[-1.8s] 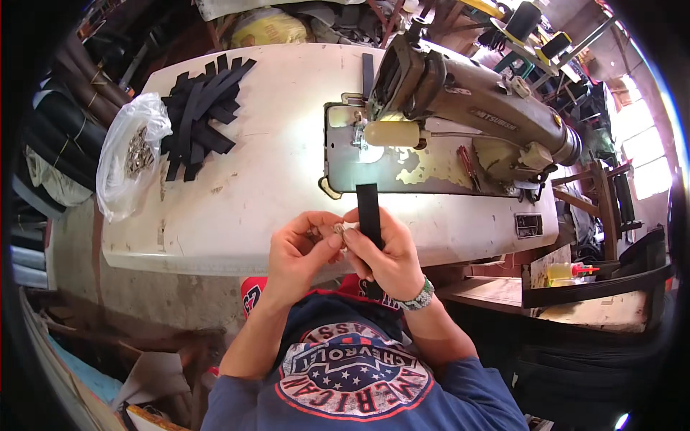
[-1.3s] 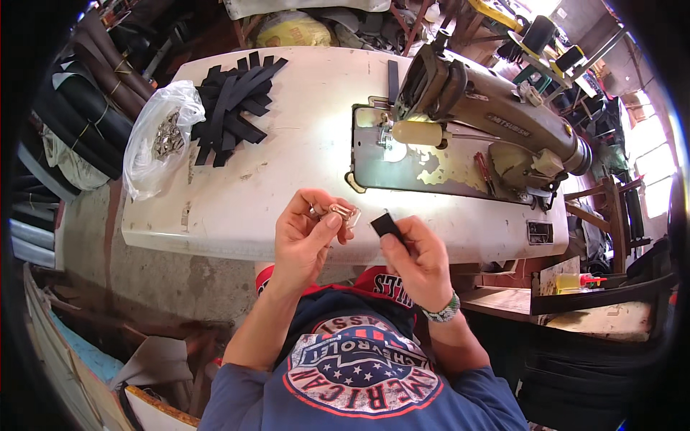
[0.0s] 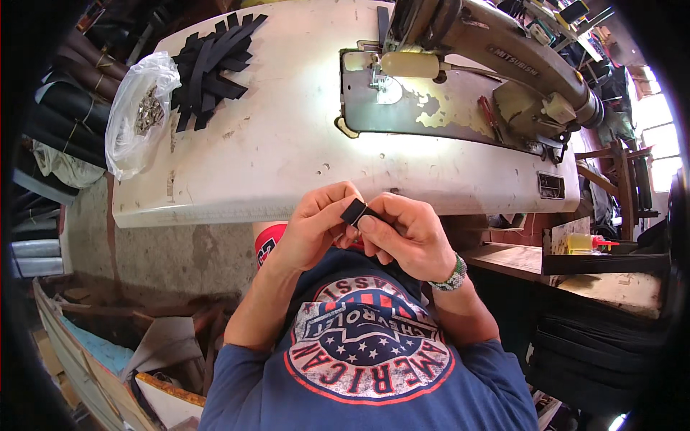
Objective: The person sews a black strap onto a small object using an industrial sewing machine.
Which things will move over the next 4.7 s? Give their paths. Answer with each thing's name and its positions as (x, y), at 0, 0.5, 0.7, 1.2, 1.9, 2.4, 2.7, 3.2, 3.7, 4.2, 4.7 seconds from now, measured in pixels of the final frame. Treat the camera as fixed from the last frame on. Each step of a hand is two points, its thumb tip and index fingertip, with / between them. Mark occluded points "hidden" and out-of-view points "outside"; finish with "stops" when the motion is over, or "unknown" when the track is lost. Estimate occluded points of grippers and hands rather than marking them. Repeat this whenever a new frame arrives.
small silver metal clip: (359, 207) (345, 206) (337, 208) (328, 214) (327, 212) (320, 213) (323, 216) (323, 218) (333, 215) (339, 218) (338, 223)
left hand: (345, 195)/(355, 213) (350, 206)/(355, 212) (353, 215)/(345, 211) (347, 217)/(336, 215) (340, 223)/(337, 218) (333, 223)/(336, 214) (332, 225)/(330, 215) (331, 215)/(320, 212) (337, 212)/(332, 204) (339, 223)/(338, 208) (339, 227)/(336, 215)
right hand: (361, 224)/(357, 227) (364, 225)/(367, 233) (359, 228)/(362, 231) (361, 232)/(362, 225) (356, 236)/(355, 229) (351, 234)/(352, 225) (351, 229)/(352, 221) (348, 217)/(354, 213) (355, 217)/(352, 210) (359, 213)/(357, 203) (359, 219)/(356, 207)

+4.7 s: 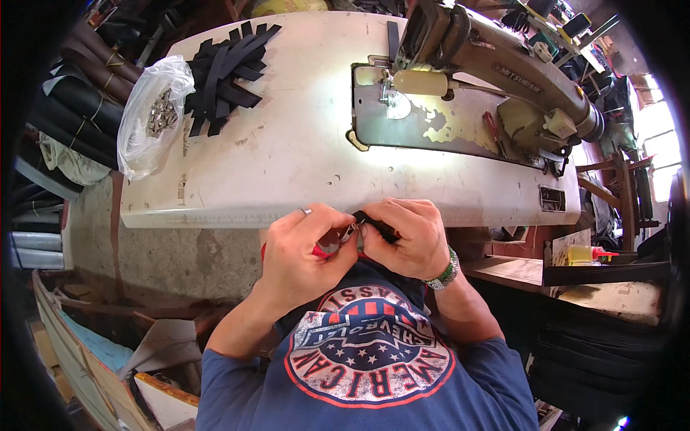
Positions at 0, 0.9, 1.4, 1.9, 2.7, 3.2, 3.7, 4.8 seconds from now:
black fabric strap: (379, 227) (386, 273) (372, 212) (287, 158) (318, 149) (373, 134) (377, 128) (307, 134)
small silver metal clip: (348, 232) (355, 193) (358, 171) (306, 133) hidden hidden hidden hidden
left hand: (349, 236)/(347, 224) (346, 221)/(358, 211) (360, 216)/(366, 201) (287, 149)/(293, 142) (381, 150)/(386, 134) (387, 134)/(387, 124) (392, 131)/(384, 125) (386, 133)/(379, 123)
right hand: (368, 229)/(366, 217) (375, 213)/(363, 216) (373, 199)/(371, 193) (389, 183)/(383, 170) (408, 146)/(402, 132) (408, 149)/(394, 141) (403, 139)/(406, 140) (407, 133)/(403, 111)

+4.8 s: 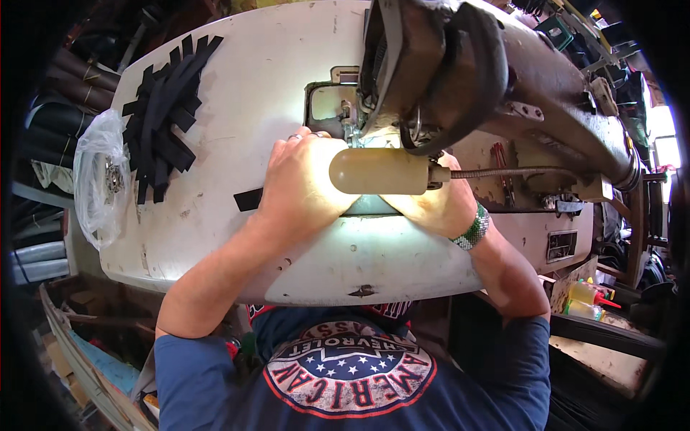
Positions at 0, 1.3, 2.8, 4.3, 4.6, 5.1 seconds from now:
black fabric strap: (252, 199) (262, 184) (254, 160) (253, 160) stops
left hand: (354, 185)/(347, 169) (352, 183)/(358, 161) (344, 163)/(347, 146) (348, 162)/(338, 148) (350, 161)/(340, 144) (344, 156)/(334, 145)
right hand: (383, 183)/(378, 156) (375, 184)/(382, 162) (374, 167)/(377, 133) (616, 172)/(625, 137) (622, 120)/(620, 118) (629, 142)/(623, 139)

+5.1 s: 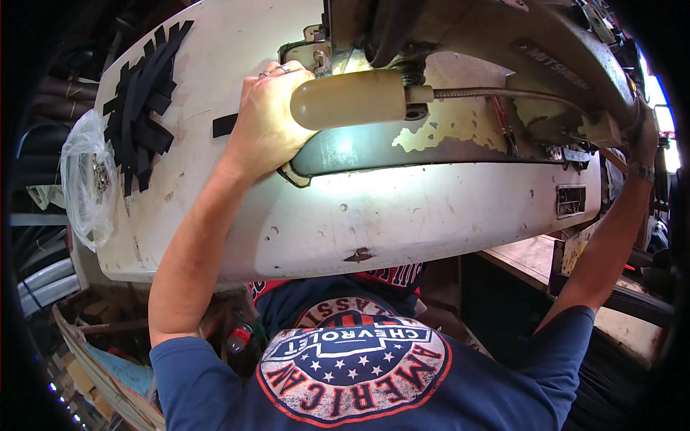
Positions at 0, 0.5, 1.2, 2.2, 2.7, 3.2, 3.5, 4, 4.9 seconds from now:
black fabric strap: (227, 126) (227, 125) (230, 124) (230, 123) (230, 122) (230, 121) (232, 121) (305, 108) (306, 96)
left hand: (327, 113)/(315, 103) (327, 115)/(317, 102) (328, 116)/(321, 94) (322, 111)/(312, 101) (325, 113)/(315, 99) (329, 112)/(317, 100) (332, 112)/(319, 101) (325, 112)/(320, 95) (320, 106)/(318, 89)
right hand: (630, 96)/(624, 94) (633, 99)/(626, 93) (651, 134)/(637, 110) (635, 83)/(626, 70) (632, 86)/(622, 79) (633, 100)/(623, 95) (650, 126)/(650, 115) (377, 120)/(371, 94) (396, 115)/(391, 88)

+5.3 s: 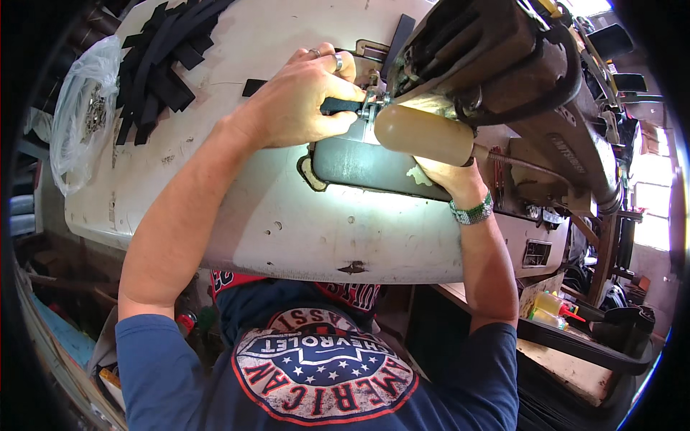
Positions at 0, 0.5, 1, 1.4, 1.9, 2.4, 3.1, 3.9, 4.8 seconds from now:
black fabric strap: (336, 105) (335, 106) (336, 107) (337, 108) (342, 109) (337, 110) (339, 110) (244, 98) (330, 56)
left hand: (341, 119)/(346, 107) (338, 114)/(346, 108) (337, 112)/(344, 105) (344, 113)/(346, 108) (347, 112)/(357, 102) (347, 112)/(357, 102) (345, 110)/(347, 106) (337, 87)/(353, 73) (318, 64)/(332, 53)
right hand: (401, 159)/(417, 119) (608, 182)/(605, 148) (629, 187)/(624, 174) (625, 181)/(618, 166) (623, 169)/(617, 158) (606, 197)/(623, 192) (628, 160)/(620, 149) (625, 186)/(615, 167) (564, 229)/(560, 219)

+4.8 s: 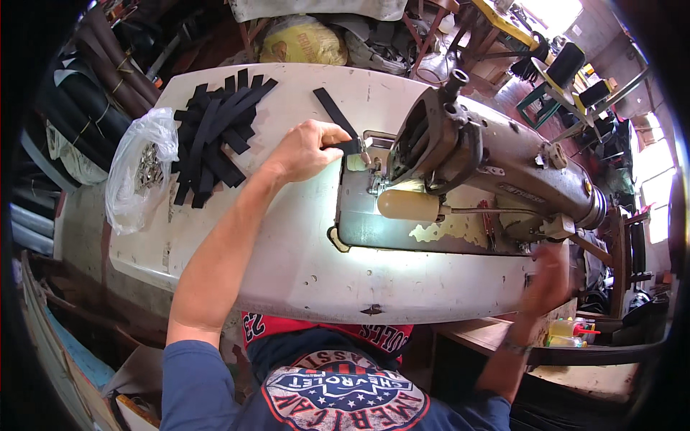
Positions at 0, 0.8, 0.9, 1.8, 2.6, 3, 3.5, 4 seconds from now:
black fabric strap: (345, 147) (363, 140) (362, 138) (351, 140) (364, 137) (333, 130) stops
small silver metal clip: (364, 158) (382, 139) (382, 137) (379, 143) (394, 145) (393, 144) hidden hidden
black fabric strap: hidden hidden hidden hidden hidden (232, 113) (263, 151) (305, 200)
left hand: (336, 152)/(346, 141) (355, 147)/(365, 140) (356, 146)/(365, 137) (367, 141)/(354, 144) (369, 146)/(368, 126) (204, 138)/(206, 134) (285, 180)/(276, 169) (161, 154)/(162, 145)
right hand: (546, 252)/(542, 245) (386, 151)/(388, 136) (394, 144)/(386, 130) (410, 137)/(396, 136) (430, 145)/(426, 142) (446, 204)/(444, 195) (318, 203)/(306, 195) (297, 156)/(285, 171)

